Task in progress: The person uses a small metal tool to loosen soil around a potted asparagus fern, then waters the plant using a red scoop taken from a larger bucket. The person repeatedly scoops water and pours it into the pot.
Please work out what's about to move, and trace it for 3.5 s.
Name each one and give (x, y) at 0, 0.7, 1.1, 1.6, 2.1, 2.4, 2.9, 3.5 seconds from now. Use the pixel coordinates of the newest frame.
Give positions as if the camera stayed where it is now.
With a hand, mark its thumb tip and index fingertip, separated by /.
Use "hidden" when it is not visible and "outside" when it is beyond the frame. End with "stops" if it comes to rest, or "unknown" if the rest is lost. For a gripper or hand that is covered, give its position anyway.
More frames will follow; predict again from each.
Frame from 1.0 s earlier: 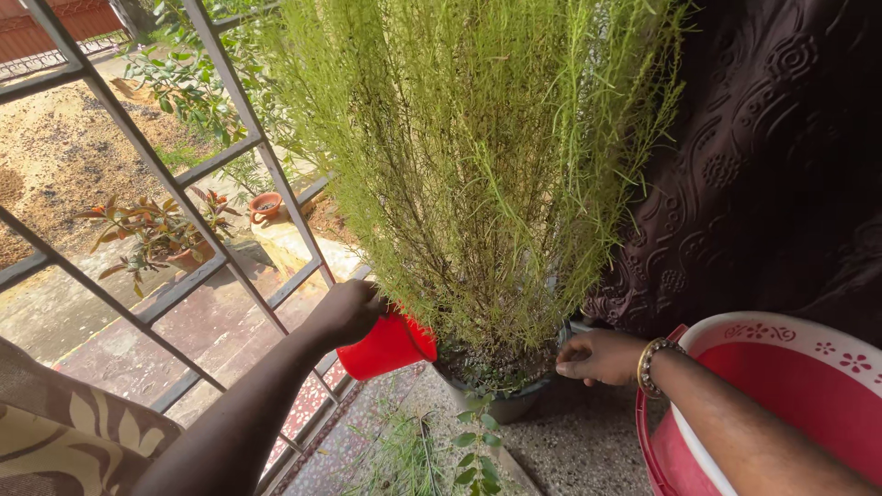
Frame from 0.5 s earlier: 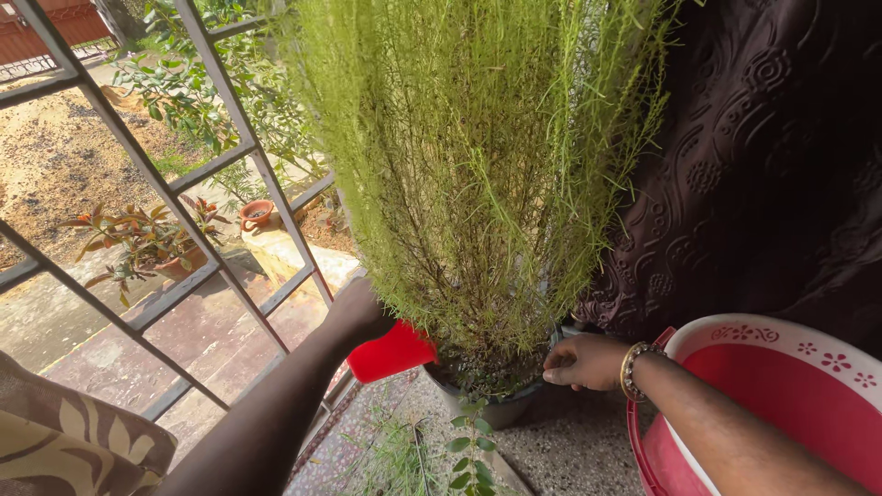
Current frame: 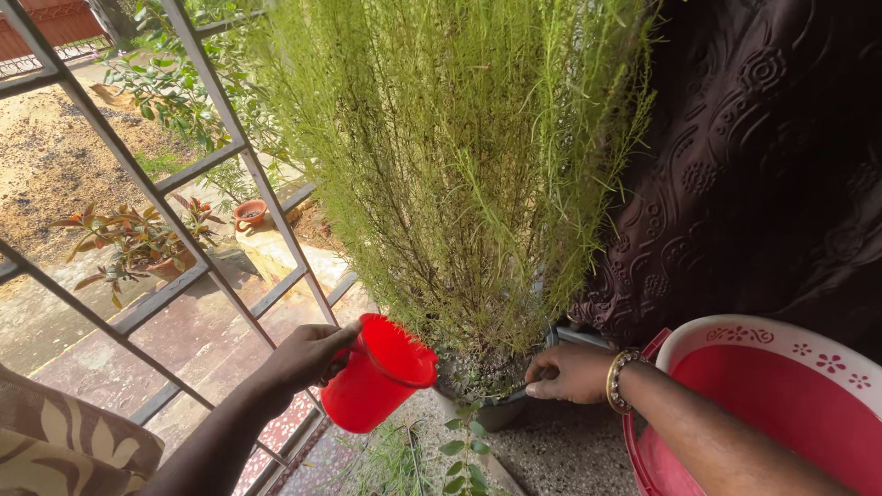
red plastic mug: (378, 373) (434, 406) (531, 411) (610, 378) (557, 361) (588, 346) (814, 444) (755, 464)
left hand: (355, 326)/(356, 361) (397, 323)/(401, 376) (414, 389)/(421, 398) (416, 368)/(411, 380) (435, 377)/(407, 351) (411, 373)/(397, 358) (379, 379)/(371, 374) (392, 363)/(381, 351)
right hand: (527, 393)/(529, 383) (485, 409)/(490, 342) (610, 407)/(619, 403) (624, 368)/(629, 347) (559, 370)/(564, 360) (610, 337)/(610, 322) (829, 448)/(837, 441) (629, 339)/(630, 324)

